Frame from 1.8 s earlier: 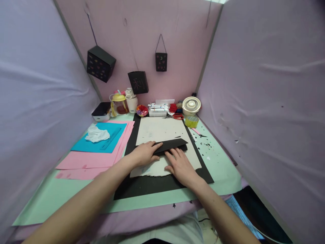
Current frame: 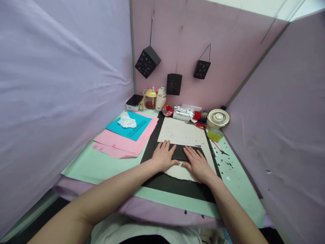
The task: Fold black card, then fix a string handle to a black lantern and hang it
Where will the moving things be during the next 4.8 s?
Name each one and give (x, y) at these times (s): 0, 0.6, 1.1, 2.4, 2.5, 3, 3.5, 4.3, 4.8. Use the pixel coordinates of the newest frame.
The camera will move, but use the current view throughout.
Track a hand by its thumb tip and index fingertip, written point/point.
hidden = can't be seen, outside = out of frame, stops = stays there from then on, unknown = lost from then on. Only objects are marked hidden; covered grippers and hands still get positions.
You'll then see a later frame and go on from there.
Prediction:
right hand: (182, 162)/(183, 149) (181, 165)/(184, 149) (182, 165)/(183, 149) (192, 172)/(197, 155) (193, 172)/(198, 156) (185, 147)/(188, 138) stops

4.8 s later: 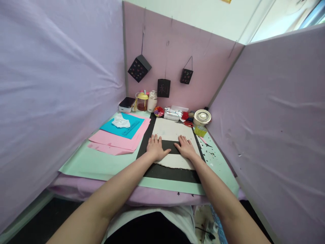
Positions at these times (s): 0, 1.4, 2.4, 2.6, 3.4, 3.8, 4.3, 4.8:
folded black card: (170, 147) (173, 145) (172, 143) (168, 143) (159, 145) (156, 144) (153, 144) (151, 143)
left hand: (171, 149)/(160, 137) (168, 149)/(167, 143) (169, 141)/(169, 144) (165, 140)/(166, 143) (168, 141)/(166, 145) (168, 142)/(167, 145) (167, 143)/(165, 147) (165, 142)/(164, 147)
right hand: (175, 144)/(179, 136) (177, 149)/(179, 142) (173, 141)/(173, 144) (172, 141)/(174, 143) (170, 143)/(172, 146) (170, 143)/(172, 147) (169, 145)/(174, 149) (171, 144)/(176, 150)

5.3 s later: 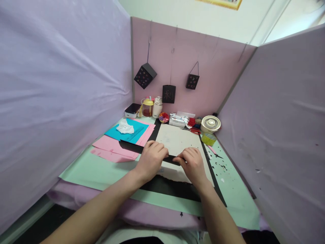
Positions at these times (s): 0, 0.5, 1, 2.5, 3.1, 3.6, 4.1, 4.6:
folded black card: (152, 152) (152, 152) (152, 154) (174, 160) (176, 163) stops
left hand: (167, 152)/(165, 157) (165, 151)/(164, 156) (164, 151)/(163, 156) (165, 151)/(162, 154) (160, 149)/(154, 153) (155, 152)/(150, 155) (150, 150)/(153, 153) (149, 148)/(150, 151)
right hand: (176, 155)/(179, 161) (177, 156)/(183, 160) (180, 157)/(184, 162) (190, 158)/(191, 161) (196, 161)/(198, 164) (199, 163)/(201, 166) stops

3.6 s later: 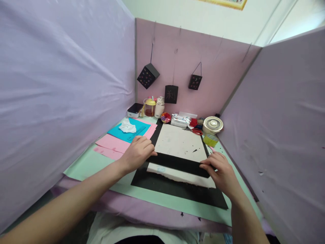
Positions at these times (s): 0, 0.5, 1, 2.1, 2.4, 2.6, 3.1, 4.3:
folded black card: (177, 163) (178, 163) (178, 162) (180, 167) (180, 169) (180, 169) (186, 178) (174, 168)
left hand: (157, 151)/(152, 154) (152, 149)/(154, 152) (151, 147)/(152, 151) (172, 161)/(175, 165) (172, 160)/(173, 166) (171, 159)/(168, 165) (168, 163)/(163, 168) (146, 153)/(148, 155)
right hand: (201, 163)/(202, 167) (204, 164)/(205, 167) (202, 163)/(204, 167) (181, 161)/(181, 166) (182, 160)/(183, 168) (186, 161)/(186, 167) (193, 169)/(194, 177) (202, 168)/(205, 174)

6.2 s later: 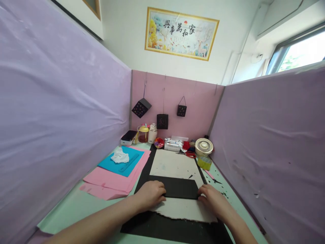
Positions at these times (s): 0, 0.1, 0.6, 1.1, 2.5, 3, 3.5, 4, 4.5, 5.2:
black cube lantern with cut-out character: (162, 121) (162, 121) (162, 121) (162, 121) (166, 116) (158, 112) (167, 119) (173, 128) (180, 142) (170, 158)
left hand: (165, 198)/(164, 197) (165, 196)/(164, 194) (155, 105)/(157, 105) (162, 87)/(161, 84) (164, 89)/(164, 89) (163, 89)/(163, 89) (163, 89)/(164, 89) (166, 105)/(167, 109) (175, 129)/(175, 130) (172, 137)/(170, 139)
right hand: (202, 195)/(200, 198) (199, 191)/(196, 192) (173, 119)/(172, 119) (160, 100)/(161, 100) (167, 88)/(166, 87) (165, 87)/(165, 86) (168, 91)/(167, 90) (177, 96)/(177, 96) (183, 108)/(183, 107) (180, 127)/(181, 127)

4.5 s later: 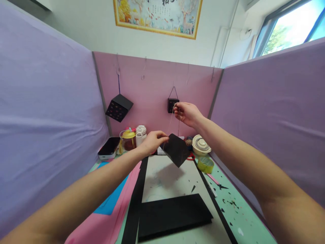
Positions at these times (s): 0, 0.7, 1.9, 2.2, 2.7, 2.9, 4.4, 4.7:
black cube lantern with cut-out character: (176, 150) (166, 172) (172, 173) (172, 170) (166, 169) (165, 170) (164, 173) (165, 173)
left hand: (168, 138)/(168, 139) (165, 149)/(163, 151) (178, 145)/(176, 148) (175, 144)/(176, 147) (173, 142)/(174, 146) (172, 153)/(174, 151) (165, 148)/(167, 145) (166, 149)/(169, 147)
right hand: (176, 106)/(176, 106) (175, 134)/(176, 134) (171, 130)/(170, 132) (171, 129)/(170, 132) (186, 139)/(187, 141) (182, 151)/(182, 152) (167, 148)/(169, 151) (168, 152)/(171, 154)

